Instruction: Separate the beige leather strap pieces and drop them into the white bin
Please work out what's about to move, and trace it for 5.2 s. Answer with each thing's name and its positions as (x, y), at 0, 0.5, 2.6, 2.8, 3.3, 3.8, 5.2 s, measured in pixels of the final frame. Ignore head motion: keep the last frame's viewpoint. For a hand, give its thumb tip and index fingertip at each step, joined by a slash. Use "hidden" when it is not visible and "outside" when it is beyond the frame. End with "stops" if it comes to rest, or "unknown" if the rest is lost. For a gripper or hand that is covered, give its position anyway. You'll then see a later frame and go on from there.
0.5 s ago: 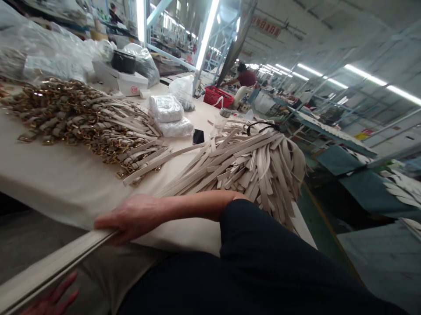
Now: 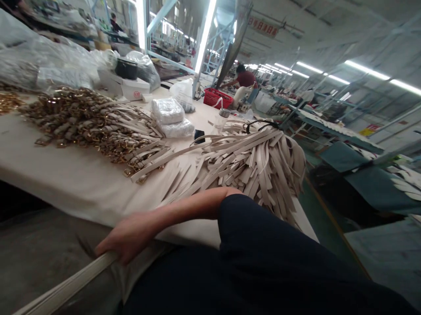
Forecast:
bundle of beige leather straps: (82, 278) (138, 270) (102, 235) (95, 231) (85, 227) (97, 233) (100, 269)
right hand: (118, 257)/(109, 265) (183, 257)/(175, 256) (44, 233)/(59, 239) (46, 229)/(67, 234) (46, 230)/(74, 233) (42, 233)/(61, 237) outside

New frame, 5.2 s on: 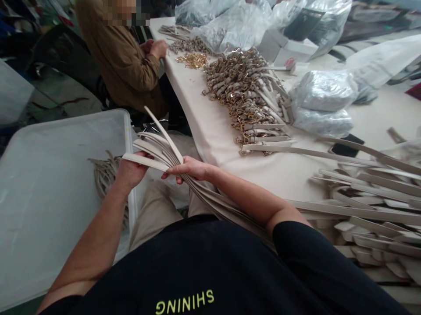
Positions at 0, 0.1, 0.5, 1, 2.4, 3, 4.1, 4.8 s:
bundle of beige leather straps: (201, 190) (202, 188) (200, 188) (206, 182) (199, 171) (194, 190) (197, 194) (195, 188)
clear plastic sleeve: hidden hidden hidden (168, 189) (153, 190) (60, 192) (138, 189) (106, 184)
left hand: (152, 158)/(153, 161) (154, 162)/(152, 167) (175, 172)/(172, 167) (162, 182)/(164, 184) (135, 227)/(135, 230) (42, 187)/(48, 195) (181, 200)/(183, 199) (113, 179)/(117, 178)
right hand: (166, 172)/(163, 171) (165, 166)/(163, 166) (168, 158)/(167, 159) (177, 145)/(178, 147) (179, 145)/(178, 150) (160, 168)/(167, 177) (161, 182)/(163, 183) (159, 172)/(166, 176)

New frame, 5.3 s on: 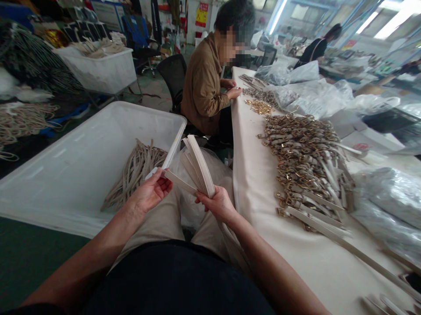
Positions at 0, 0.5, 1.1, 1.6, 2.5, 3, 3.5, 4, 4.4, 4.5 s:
bundle of beige leather straps: (224, 224) (219, 225) (214, 228) (219, 228) (211, 227) (212, 229) (206, 229) (209, 231) stops
clear plastic sleeve: (153, 173) (151, 186) (137, 187) (142, 187) (149, 180) (130, 173) (142, 192) (140, 189) (149, 184) (148, 184)
single beige leather strap: (182, 184) (183, 188) (169, 191) (172, 193) (175, 195) (171, 196) (169, 201) (171, 197) (175, 193) (174, 191)
left hand: (160, 170)/(166, 171) (179, 182)/(180, 184) (165, 187)/(166, 185) (164, 191)/(158, 193) (168, 196)/(166, 191) (158, 191)/(155, 186) (173, 205)/(173, 201) (177, 203)/(177, 198) (174, 198)/(173, 194) (177, 199)/(176, 194)
right hand: (195, 193)/(196, 197) (192, 196)/(193, 199) (183, 200)/(184, 198) (186, 198)/(192, 203) (181, 203)/(183, 209) (182, 201)/(185, 207) (179, 205)/(182, 209) (181, 204)/(184, 209) (183, 202)/(185, 207) (182, 200)/(183, 205)

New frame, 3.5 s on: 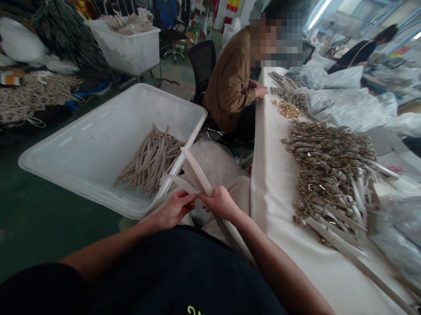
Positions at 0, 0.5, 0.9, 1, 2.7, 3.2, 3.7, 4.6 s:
bundle of beige leather straps: (224, 223) (227, 225) (230, 225) (229, 223) (219, 201) (229, 207) (239, 221) (240, 222)
clear plastic sleeve: (167, 178) (167, 174) (176, 171) (175, 171) hidden hidden (173, 173) (217, 211)
single beige leather strap: (191, 190) (194, 187) (198, 184) (197, 182) hidden (216, 185) (179, 179) (217, 211)
right hand: (199, 196)/(202, 200) (202, 195)/(204, 201) (204, 194)/(205, 198) (203, 192)/(204, 196) (206, 204)/(199, 201) (213, 199)/(207, 197) (225, 193)/(218, 196) (224, 178)/(222, 183)

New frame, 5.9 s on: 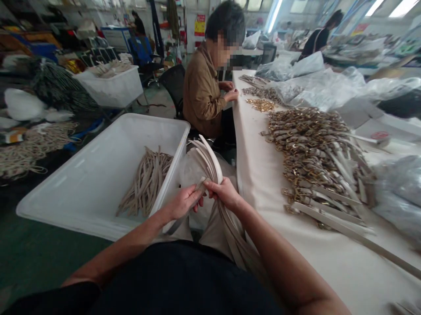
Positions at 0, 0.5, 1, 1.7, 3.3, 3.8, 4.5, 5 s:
bundle of beige leather straps: (228, 221) (226, 218) (227, 209) (242, 212) (245, 202) (245, 205) (246, 206) (245, 208)
clear plastic sleeve: (175, 224) (178, 210) (131, 223) (48, 169) hidden hidden hidden hidden
single beige leather strap: (175, 224) (178, 210) (131, 223) (48, 169) hidden hidden hidden hidden
left hand: (205, 191)/(205, 197) (190, 207)/(187, 213) (140, 210)/(144, 216) (50, 154)/(52, 140) unknown
right hand: (203, 181)/(209, 191) (205, 179)/(212, 188) (213, 174)/(219, 184) (236, 161)/(235, 162) (243, 159)/(237, 161) (240, 159)/(236, 163) (239, 160)/(235, 163) (237, 162)/(233, 165)

